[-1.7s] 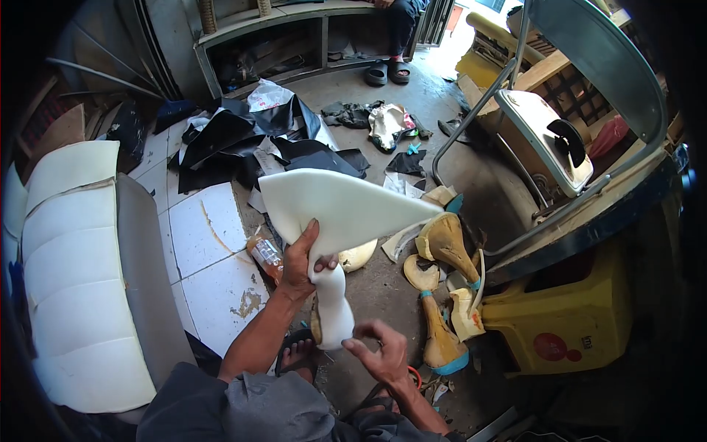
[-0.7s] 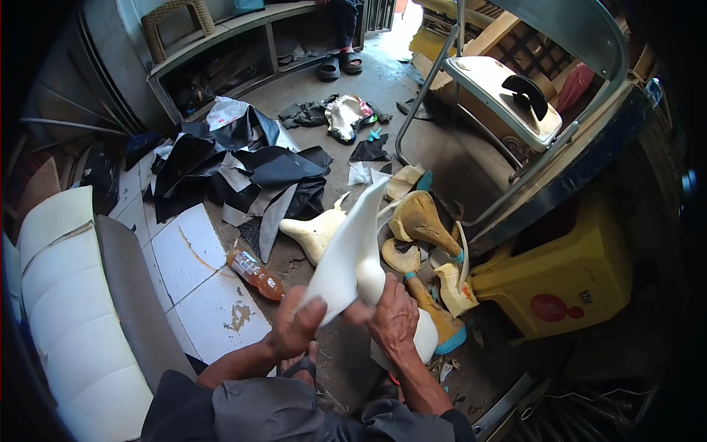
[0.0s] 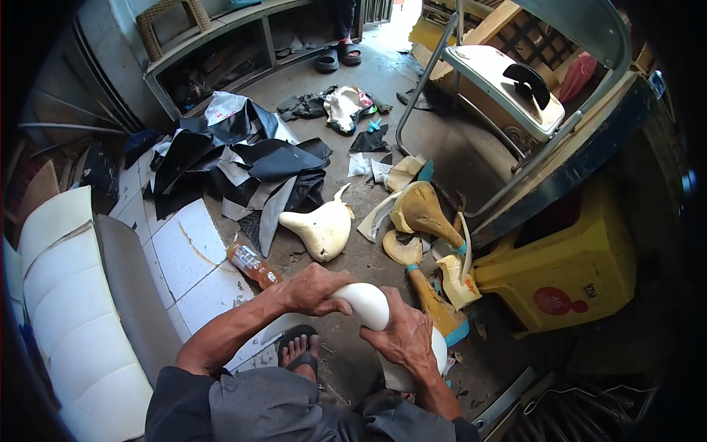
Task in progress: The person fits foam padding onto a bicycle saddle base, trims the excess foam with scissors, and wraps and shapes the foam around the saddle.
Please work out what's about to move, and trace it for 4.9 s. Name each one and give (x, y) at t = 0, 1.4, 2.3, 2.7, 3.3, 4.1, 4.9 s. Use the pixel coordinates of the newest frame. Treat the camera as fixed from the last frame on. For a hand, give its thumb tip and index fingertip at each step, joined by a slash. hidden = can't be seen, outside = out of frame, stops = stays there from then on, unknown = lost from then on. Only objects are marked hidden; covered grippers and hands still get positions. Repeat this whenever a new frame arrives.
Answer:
bicycle saddle covered in white foam: (398, 340) (383, 344) (379, 343) (381, 343) (373, 324) (376, 322) (339, 307)
white triangular foam sheet: (337, 298) (324, 345) (342, 351) (335, 358) (328, 355) (373, 318) (346, 306)
blue and black staple gun: hidden hidden hidden hidden hidden (419, 430) (416, 364)
left hand: (351, 315)/(353, 287) (360, 305)/(360, 285) (367, 292)/(367, 284) (370, 302)/(374, 288) (389, 336)/(392, 291) (389, 347)/(402, 346) (366, 333)/(377, 322)
right hand: (365, 328)/(381, 295) (358, 329)/(365, 300) (357, 326)/(363, 294) (364, 326)/(365, 298) (360, 315)/(376, 284) (427, 437)/(435, 429) (414, 375)/(419, 359)

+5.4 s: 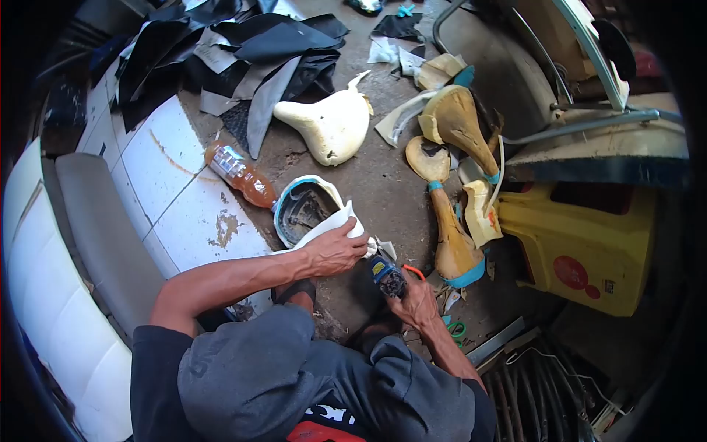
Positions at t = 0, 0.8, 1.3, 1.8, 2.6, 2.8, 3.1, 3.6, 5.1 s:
bicycle saddle covered in white foam: (320, 221) (318, 222) (320, 218) (326, 210) (321, 203) (318, 203) (313, 202) stops
white triangular foam sheet: (329, 229) (311, 239) (334, 227) (365, 225) (353, 284) (356, 285) (349, 285) (350, 294) (336, 304)
orange-handled scissors: (407, 272) (407, 272) (407, 272) (393, 272) (387, 286) (383, 282) (382, 277) (380, 273) (373, 261)
blue and black staple gun: (387, 276) (376, 266) (427, 340) hidden hidden hidden hidden hidden hidden
left hand: (345, 262)/(353, 252) (350, 253)/(358, 236) (368, 250)/(371, 241) (376, 235)/(379, 228) (372, 215)/(369, 203) (371, 216)/(365, 204) (364, 213)/(357, 202) (369, 219)/(364, 208) (357, 210)/(349, 200)
right hand: (392, 296)/(395, 275) (384, 279)/(392, 268) (423, 357)/(437, 344) (405, 288)/(416, 270) (394, 296)/(382, 296) (402, 286)/(372, 295) (403, 278)/(364, 291) (401, 271)/(367, 284) (393, 262)/(356, 272)

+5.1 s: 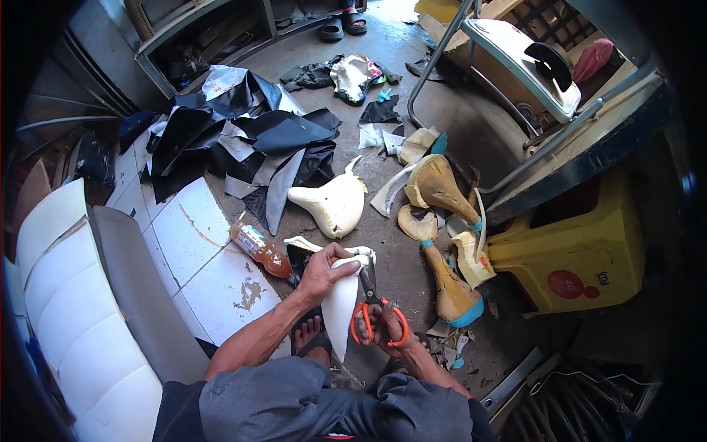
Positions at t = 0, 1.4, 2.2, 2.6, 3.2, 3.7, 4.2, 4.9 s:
bicycle saddle covered in white foam: (320, 261) (326, 269) (334, 272) (391, 295) (390, 305) (383, 311) (381, 311) (389, 309)
white triangular foam sheet: (339, 309) (314, 322) (363, 342) stops
orange-handled scissors: (374, 304) (387, 309) (424, 331) (423, 352) stops
left hand: (357, 263)/(351, 258) (349, 291)/(344, 292) (355, 276)/(371, 250) (393, 287)/(401, 241) (390, 292)/(408, 257) (399, 301)/(407, 265) (393, 284)/(390, 266) (403, 297)/(400, 262)
right hand: (391, 302)/(363, 316) (393, 308)/(374, 319) (421, 348)/(435, 350) (415, 281)/(420, 261) (412, 272)/(411, 261) (414, 277)/(410, 272) (402, 281)/(403, 267) (410, 285)/(410, 271)

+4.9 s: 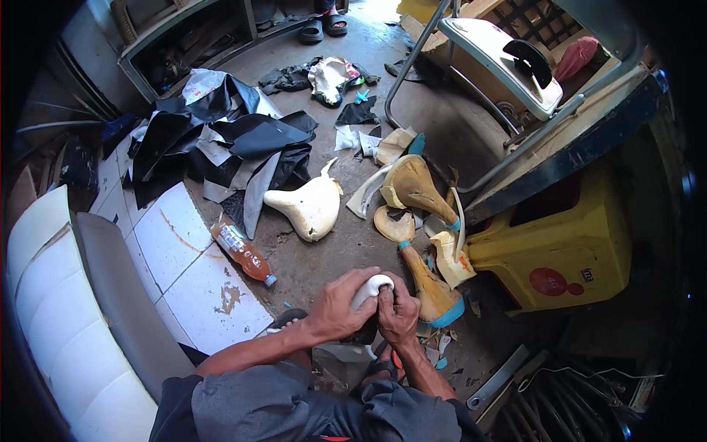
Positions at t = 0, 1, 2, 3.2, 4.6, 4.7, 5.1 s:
bicycle saddle covered in white foam: (362, 312) (335, 300) (382, 283) (368, 299) (379, 301) (374, 303) (376, 318)
left hand: (376, 299)/(372, 264) (324, 241)/(328, 236) (331, 274)/(360, 303) (378, 270)/(362, 228) (349, 245)/(351, 267) (351, 248)/(353, 269) (374, 270)/(365, 287)
right hand: (384, 287)/(383, 273) (361, 298)/(360, 273) (412, 283)/(376, 276) (392, 282)/(369, 284) (417, 264)/(395, 263) (416, 266)/(417, 254) (418, 256)/(397, 263)

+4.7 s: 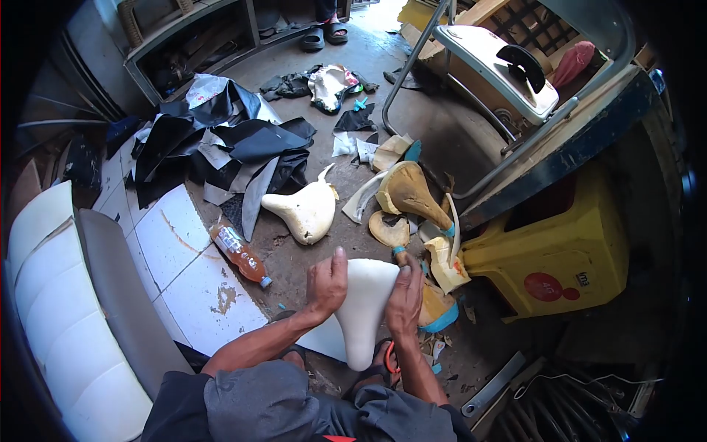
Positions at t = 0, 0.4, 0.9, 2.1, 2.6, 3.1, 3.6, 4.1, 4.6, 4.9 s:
bicycle saddle covered in white foam: (363, 304) (366, 319) (348, 280) (330, 262) (342, 285) (344, 288) (341, 254) stops
white triangular foam sheet: (326, 338) (326, 338) (326, 338) (372, 315) (390, 288) (435, 270) (438, 283) (446, 287) stops
plastic bottle of amber glue: (240, 254) (240, 254) (240, 254) (240, 254) (240, 254) (240, 254) (239, 254) (260, 251) (258, 252) (242, 245)
left hand: (342, 249)/(345, 270) (364, 271)/(356, 288) (301, 238)/(317, 245) (308, 263)/(312, 264) (315, 311)/(300, 296) (319, 318)/(312, 298) (249, 247)/(218, 257) (267, 244)/(263, 242) (268, 246)/(259, 244) (256, 243)/(234, 248)
right hand: (406, 268)/(409, 257) (410, 259)/(389, 267) (371, 277)/(364, 277) (397, 308)/(396, 296) (420, 303)/(423, 295) (440, 292)/(460, 284) (456, 291)/(474, 279) (302, 300)/(307, 282) (299, 302)/(306, 280) (343, 293)/(333, 263)

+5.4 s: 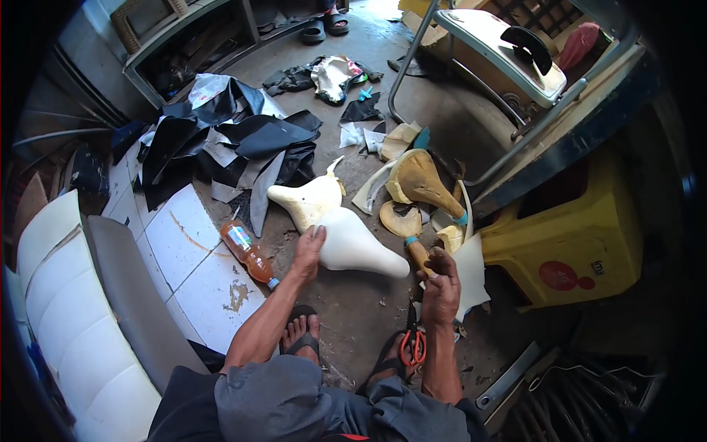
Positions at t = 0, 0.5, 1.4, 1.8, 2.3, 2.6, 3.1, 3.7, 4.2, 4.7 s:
bicycle saddle covered in white foam: (353, 246) (332, 284) (321, 284) (304, 278) (318, 275) (344, 291) (354, 296) (336, 307) (331, 314) (330, 301)
white triangular foam sheet: (468, 276) (468, 276) (468, 276) (468, 276) (468, 276) (459, 271) (414, 246) (376, 231) (367, 223) (346, 262)
left hand: (323, 227)/(332, 226) (296, 234)/(321, 233) (287, 241)/(312, 235) (271, 241)/(293, 233) (279, 240)/(302, 236) (316, 257)/(322, 271) (365, 260)/(358, 247) (316, 244)/(314, 270) (323, 262)/(316, 276) (320, 254)/(317, 267)
right hand: (433, 277)/(435, 250) (376, 274)/(370, 247) (357, 288)/(341, 275) (362, 307)/(342, 297) (408, 289)/(397, 272) (477, 274)/(503, 272) (434, 254)/(454, 255) (417, 235)/(442, 228) (404, 235)/(409, 218) (374, 301)/(358, 277)

